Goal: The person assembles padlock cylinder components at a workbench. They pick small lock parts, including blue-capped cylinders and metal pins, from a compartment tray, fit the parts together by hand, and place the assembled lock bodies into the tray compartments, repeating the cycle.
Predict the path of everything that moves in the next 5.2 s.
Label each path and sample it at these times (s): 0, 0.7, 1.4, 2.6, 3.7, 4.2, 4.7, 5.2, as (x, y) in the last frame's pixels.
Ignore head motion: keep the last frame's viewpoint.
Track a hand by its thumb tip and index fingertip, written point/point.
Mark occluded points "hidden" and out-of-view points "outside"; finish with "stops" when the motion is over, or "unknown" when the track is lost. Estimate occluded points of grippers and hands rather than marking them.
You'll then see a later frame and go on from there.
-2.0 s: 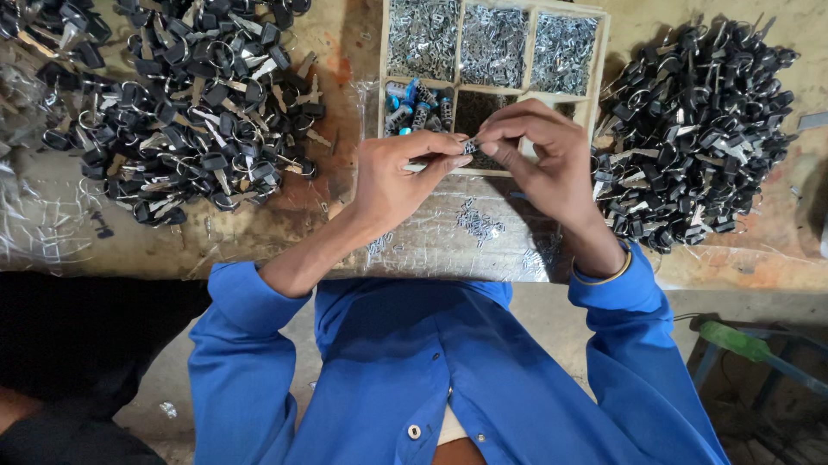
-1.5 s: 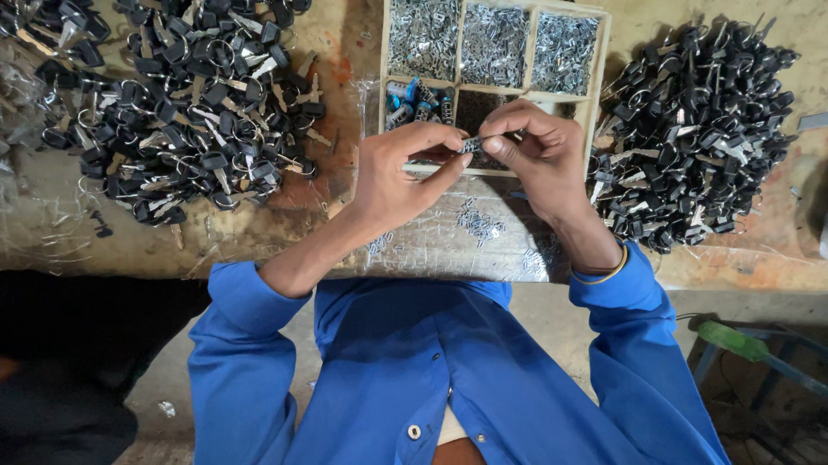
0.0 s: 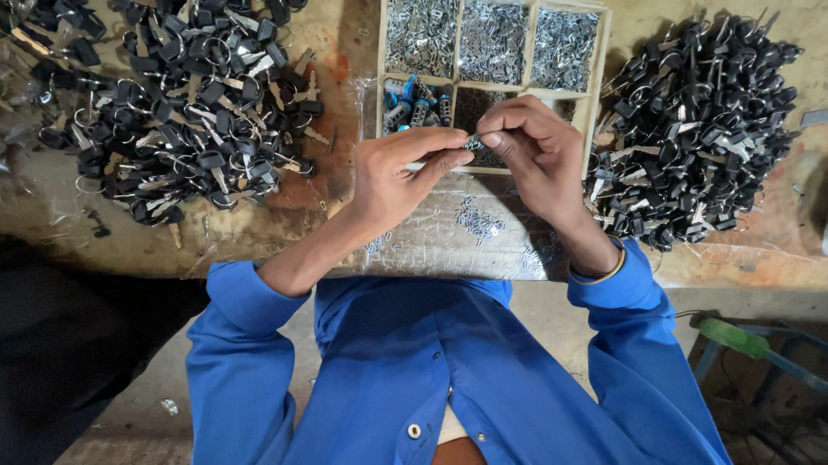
blue-capped lock cylinder: (472, 142) (465, 144) (467, 136) (435, 282) (444, 277) (444, 274) (445, 275) (443, 281)
left hand: (464, 154)/(460, 135) (465, 154)/(459, 133) (459, 149)/(456, 129) (431, 293)/(424, 277) (443, 289)/(436, 277) (440, 285)/(433, 269) (442, 288)/(433, 274) (439, 291)/(431, 278)
right hand: (483, 138)/(485, 130) (478, 139)/(479, 131) (534, 173)/(538, 160) (479, 288)/(482, 277) (458, 292)/(458, 280) (496, 287)/(500, 278) (466, 289)/(468, 283) (467, 282)/(468, 268)

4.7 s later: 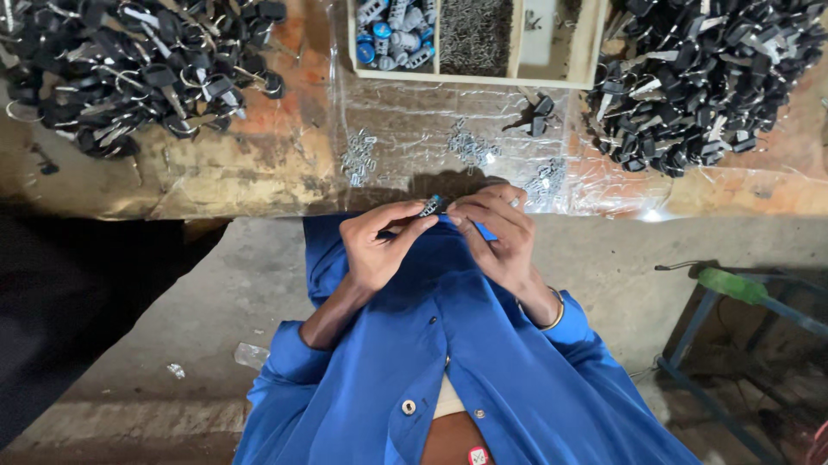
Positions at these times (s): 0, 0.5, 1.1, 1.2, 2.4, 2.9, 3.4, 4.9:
blue-capped lock cylinder: (431, 205) (428, 211) (412, 202) (411, 203) (417, 205) (423, 207) (417, 206) (408, 204)
left hand: (428, 220)/(418, 204) (425, 223)/(414, 208) (407, 217)/(398, 200) (407, 217)/(398, 200) (414, 221)/(406, 202) (417, 228)/(414, 213) (414, 222)/(403, 205) (406, 221)/(395, 203)
right hand: (454, 217)/(456, 209) (455, 210)/(456, 191) (434, 220)/(434, 214) (428, 216)/(431, 207) (437, 214)/(436, 206) (431, 225)/(439, 209) (452, 224)/(452, 216) (439, 221)/(449, 189)

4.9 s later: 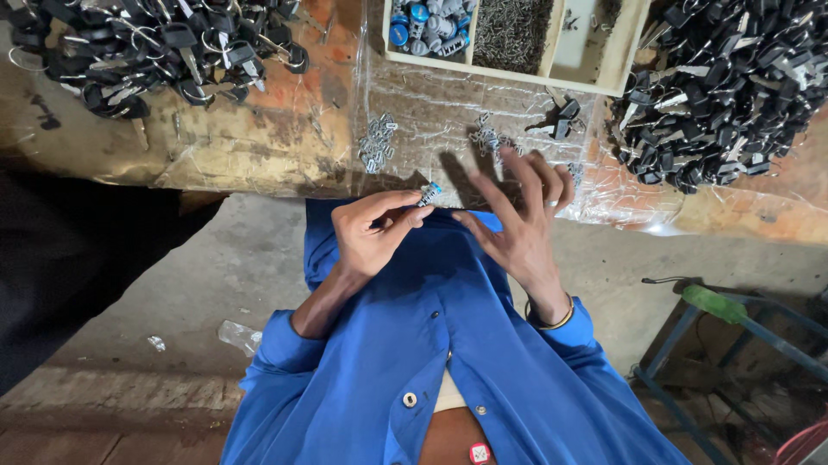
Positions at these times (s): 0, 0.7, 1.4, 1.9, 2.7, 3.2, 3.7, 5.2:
blue-capped lock cylinder: (428, 195) (430, 194) (441, 201) (450, 207) (446, 213) (482, 242) hidden hidden
black-headed keys on ring: (563, 118) (563, 118) (563, 118) (579, 178) (492, 226) (514, 241) hidden hidden
left hand: (423, 213)/(415, 193) (423, 212)/(417, 193) (445, 238)/(454, 225) (444, 218)/(450, 194) (437, 214)/(398, 214) (457, 236)/(424, 229) (455, 221)/(447, 201) (420, 1)/outside
right hand: (457, 216)/(473, 185) (445, 209)/(447, 201) (452, 244)/(461, 225) (569, 191)/(586, 182) (516, 242)/(507, 233) (533, 251)/(516, 233) outside (566, 115)/(581, 91)

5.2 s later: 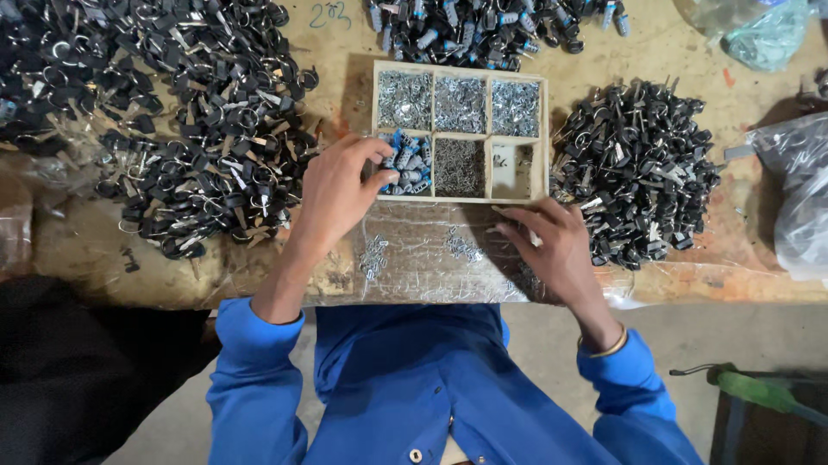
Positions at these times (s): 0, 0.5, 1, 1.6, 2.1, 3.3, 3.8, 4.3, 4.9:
blue-capped lock cylinder: (386, 163) (378, 154) (438, 152) (442, 151) (437, 161) (437, 155) (437, 162) (439, 156) (438, 155)
left hand: (396, 176)/(387, 153) (386, 161)/(383, 148) (432, 166)/(433, 146) (436, 163)/(434, 145) (435, 169)/(432, 155) stops
right hand: (504, 229)/(509, 214) (439, 177)/(441, 166) (463, 156)/(469, 143) (461, 148)/(458, 140) (447, 158)/(441, 150) (459, 147)/(467, 141) (446, 155)/(446, 151) (456, 150)/(455, 139) (459, 152)/(463, 144)

